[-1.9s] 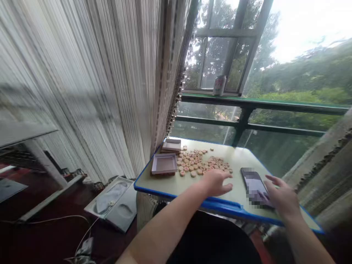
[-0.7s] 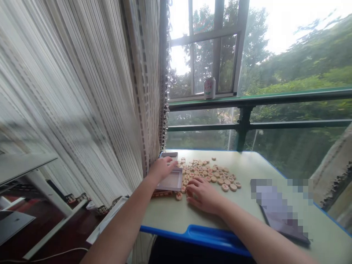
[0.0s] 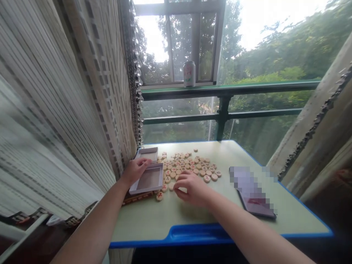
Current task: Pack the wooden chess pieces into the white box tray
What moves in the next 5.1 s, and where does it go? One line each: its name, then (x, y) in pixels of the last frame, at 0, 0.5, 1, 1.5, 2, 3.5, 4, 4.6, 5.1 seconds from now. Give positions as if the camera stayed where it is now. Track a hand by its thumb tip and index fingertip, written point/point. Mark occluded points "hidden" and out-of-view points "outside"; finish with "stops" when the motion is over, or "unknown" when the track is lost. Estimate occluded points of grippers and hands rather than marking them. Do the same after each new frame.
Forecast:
white box tray: (147, 179) (153, 178) (155, 180) (171, 187) (191, 207) (186, 206) stops
left hand: (152, 161)/(152, 163) (145, 160)/(146, 161) (146, 166)/(142, 168) (163, 172)/(165, 175) (179, 184)/(176, 188) (170, 177)/(170, 180) (167, 175)/(172, 178) (171, 174)/(171, 175) (174, 177)/(173, 178)
right hand: (177, 191)/(174, 194) (180, 184)/(177, 187) (186, 176)/(182, 176) (191, 164)/(189, 171) (193, 184)/(191, 183) (178, 180)/(178, 183) (181, 181)/(181, 179) (185, 177)/(183, 178) (186, 174)/(179, 176)

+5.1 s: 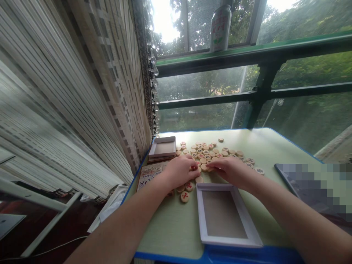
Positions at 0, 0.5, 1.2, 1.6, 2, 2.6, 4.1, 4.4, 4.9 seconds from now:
left hand: (200, 172)/(198, 172) (201, 169)/(197, 170) (193, 162)/(194, 163) (186, 159)/(189, 160) (186, 166)/(195, 163) (191, 164)/(194, 165) (187, 160)/(188, 159) (189, 160)/(188, 161) (191, 162)/(189, 164)
right hand: (215, 168)/(206, 170) (217, 168)/(203, 164) (208, 172)/(205, 169) (210, 174)/(207, 172) (210, 173)/(208, 175) (209, 170)/(213, 177) (210, 172)/(213, 172) (210, 175)/(210, 172) (216, 168)/(208, 170)

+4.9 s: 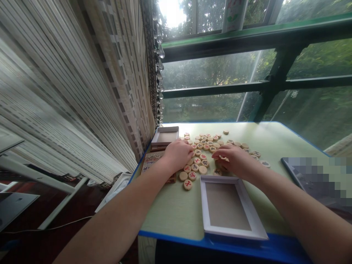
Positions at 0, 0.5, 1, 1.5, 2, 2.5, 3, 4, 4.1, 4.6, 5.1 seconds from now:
left hand: (194, 152)/(192, 154) (196, 155)/(193, 156) (195, 152)/(194, 152) (191, 151)/(191, 152) (192, 161)/(188, 158) (192, 160)/(189, 160) (193, 157)/(192, 156) (188, 151)/(197, 142) (187, 153)/(195, 145) (188, 153)/(197, 151) (188, 154)/(197, 155)
right hand: (219, 158)/(211, 160) (234, 147)/(227, 149) (221, 157)/(217, 157) (217, 162)/(216, 162) (217, 164)/(220, 166) (216, 163)/(217, 164) (216, 163)/(216, 163) (223, 153)/(220, 152) (221, 155)/(217, 153) (215, 161)/(211, 159) (224, 156)/(219, 159)

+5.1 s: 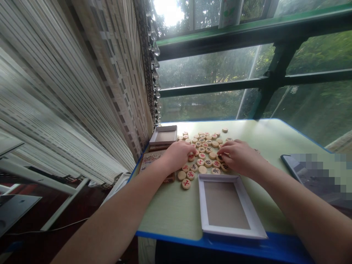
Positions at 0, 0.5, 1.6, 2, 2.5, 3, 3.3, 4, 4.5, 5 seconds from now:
round wooden chess piece with red 相: hidden hidden hidden (238, 162) (239, 160) (241, 158) (218, 171) (206, 180) stops
left hand: (186, 153)/(196, 153) (185, 154)/(197, 151) (179, 152)/(189, 149) (181, 154)/(190, 154) (194, 153)/(204, 155) (194, 153)/(203, 156) (189, 146)/(196, 149) (195, 155)/(201, 162) (197, 164)/(201, 172) (198, 164)/(199, 173)
right hand: (222, 154)/(218, 157) (211, 154)/(208, 144) (216, 154)/(211, 155) (240, 134)/(231, 136) (242, 162)/(237, 161) (240, 161)/(237, 161) (220, 177)/(217, 174) (213, 186)/(211, 187) (208, 182)/(211, 185) (208, 179)/(211, 183)

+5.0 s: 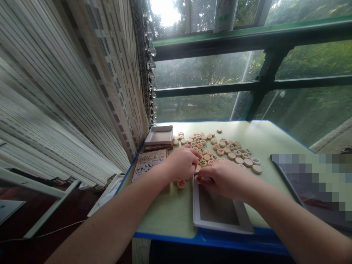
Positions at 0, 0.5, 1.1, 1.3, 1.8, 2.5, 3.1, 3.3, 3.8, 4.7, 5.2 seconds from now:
round wooden chess piece with red 帅: hidden hidden (212, 163) (211, 158) (204, 172) (216, 197) (208, 182) (204, 179) (199, 180) stops
left hand: (193, 165)/(194, 173) (194, 165)/(196, 173) (195, 163)/(197, 169) stops
right hand: (202, 179)/(205, 183) (212, 158)/(212, 161) (210, 164)/(214, 165) (208, 159)/(214, 163) (208, 173)/(202, 177) (230, 201)/(213, 195) (214, 188)/(210, 184) (209, 182)/(208, 178) (206, 184)/(201, 177) (229, 159)/(232, 159) (236, 159)/(237, 159)

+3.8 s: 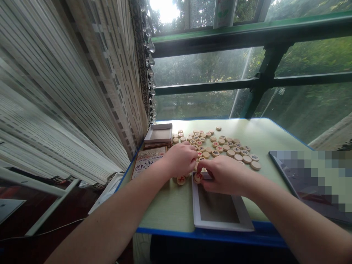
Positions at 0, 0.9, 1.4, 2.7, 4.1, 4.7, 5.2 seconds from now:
round wooden chess piece with red character: hidden hidden hidden hidden (231, 154) (231, 154) (215, 163)
right hand: (205, 180)/(200, 174) (228, 156)/(231, 156) (235, 156)/(236, 157) (233, 155)/(236, 159) (231, 156)/(230, 152) (231, 156)/(231, 155) (216, 168)/(217, 165)

